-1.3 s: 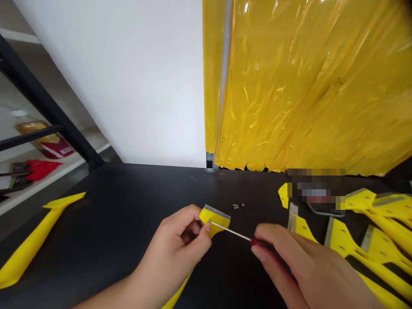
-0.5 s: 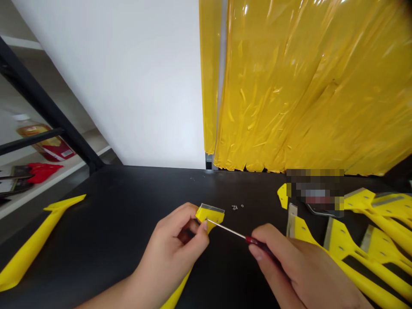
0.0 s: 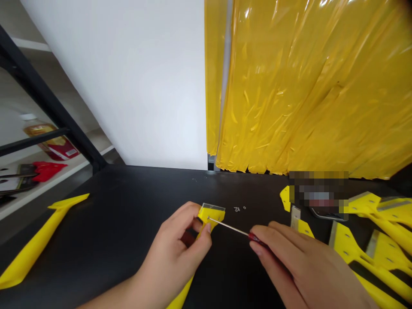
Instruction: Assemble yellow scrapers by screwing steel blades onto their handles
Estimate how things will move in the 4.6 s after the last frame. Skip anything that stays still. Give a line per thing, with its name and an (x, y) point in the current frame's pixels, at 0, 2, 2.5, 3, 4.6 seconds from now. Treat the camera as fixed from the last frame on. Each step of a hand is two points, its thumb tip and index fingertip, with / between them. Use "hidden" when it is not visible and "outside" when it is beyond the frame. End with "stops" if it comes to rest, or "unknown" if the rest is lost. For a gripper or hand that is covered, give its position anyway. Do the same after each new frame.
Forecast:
yellow scraper with fitted blade: (203, 235) (388, 232) stops
red-handled screwdriver: (254, 237) hidden hidden (287, 202) hidden
yellow scraper handle: (42, 235) (42, 235) (93, 232) (128, 230) (211, 265)
steel blade: (295, 217) (295, 217) (295, 217) (295, 217) (261, 241)

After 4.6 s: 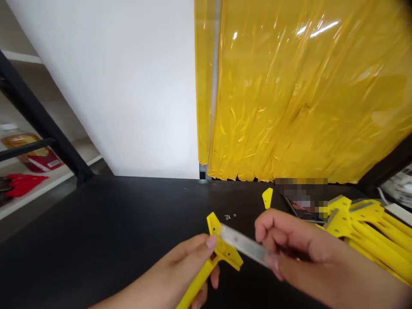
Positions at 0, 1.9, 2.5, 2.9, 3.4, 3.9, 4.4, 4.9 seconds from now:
red-handled screwdriver: hidden (245, 282) (244, 275) (258, 250) (269, 232) (266, 257) (261, 298) (254, 297)
yellow scraper handle: (202, 275) (224, 276) (224, 277) (219, 276) (205, 278) (195, 273) (191, 276) (192, 268)
steel blade: (247, 246) (234, 269) (234, 273) (232, 271) (224, 251) (219, 245) (216, 238) (212, 232)
yellow clamp plate: (267, 198) (267, 198) (267, 198) (267, 198) (267, 198) (243, 238) (243, 259) (241, 257)
left hand: (216, 232)/(218, 270) (249, 291)/outside (247, 287)/(224, 308) (240, 280)/(231, 307) (223, 245)/(222, 270) (216, 236)/(215, 263) (215, 233)/(213, 260) (213, 228)/(209, 255)
right hand: (265, 256)/(264, 252) (230, 278)/(242, 281) (233, 274)/(222, 254) (247, 246)/(235, 240) (277, 227)/(257, 208) (264, 279)/(232, 280) (274, 274)/(237, 256) (249, 277)/(238, 268)

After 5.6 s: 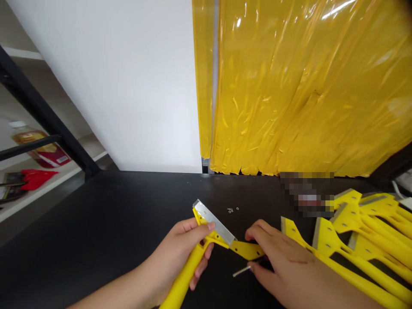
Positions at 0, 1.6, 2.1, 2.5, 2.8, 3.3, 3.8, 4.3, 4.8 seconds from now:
red-handled screwdriver: (247, 269) hidden (280, 282) (276, 250) (274, 233) (266, 239) (267, 240) (268, 238) (270, 249)
yellow scraper handle: (192, 264) (215, 295) (202, 284) (182, 281) (200, 252) (204, 280) (205, 281) (206, 283) (191, 263)
steel blade: (215, 223) (231, 246) (224, 234) (242, 248) (239, 219) (224, 227) (220, 228) (220, 229) (204, 213)
yellow clamp plate: (247, 250) (228, 262) (218, 243) (240, 265) (236, 231) (220, 241) (217, 241) (220, 242) (202, 222)
left hand: (215, 221)/(210, 249) (238, 266)/(234, 279) (225, 244)/(223, 261) (212, 270)/(226, 245) (222, 242)/(222, 220) (228, 236)/(223, 273) (225, 237)/(216, 271) (227, 238)/(218, 271) (211, 223)/(204, 254)
right hand: (265, 258)/(249, 241) (234, 256)/(244, 266) (249, 256)/(253, 277) unknown

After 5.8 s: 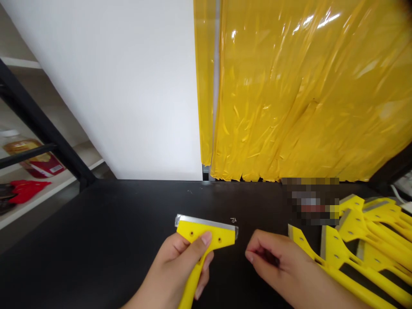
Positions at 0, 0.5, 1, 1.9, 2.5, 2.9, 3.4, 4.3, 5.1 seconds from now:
red-handled screwdriver: (294, 259) (306, 255) (294, 256) (279, 221) (267, 233) (269, 232) (273, 230) (276, 246) (276, 249)
yellow scraper handle: (194, 278) (200, 289) (208, 300) (193, 265) (191, 271) stops
steel blade: (207, 223) (213, 233) (220, 243) (204, 217) (203, 218) (203, 218) (204, 218) (205, 220) (207, 221)
yellow clamp plate: (206, 234) (212, 246) (219, 258) (203, 227) (203, 228) (203, 228) (204, 229) stops
small metal screw: hidden hidden hidden (234, 221) (234, 221) (234, 221) (240, 223) (240, 241) (241, 243)
right hand: (251, 253)/(259, 268) (260, 254)/(264, 279) (258, 270)/(256, 285) (273, 225)/(271, 224) (263, 237)/(255, 232) (266, 237)/(258, 231) (269, 233)/(262, 227) (275, 246)/(266, 246) (273, 246)/(265, 250)

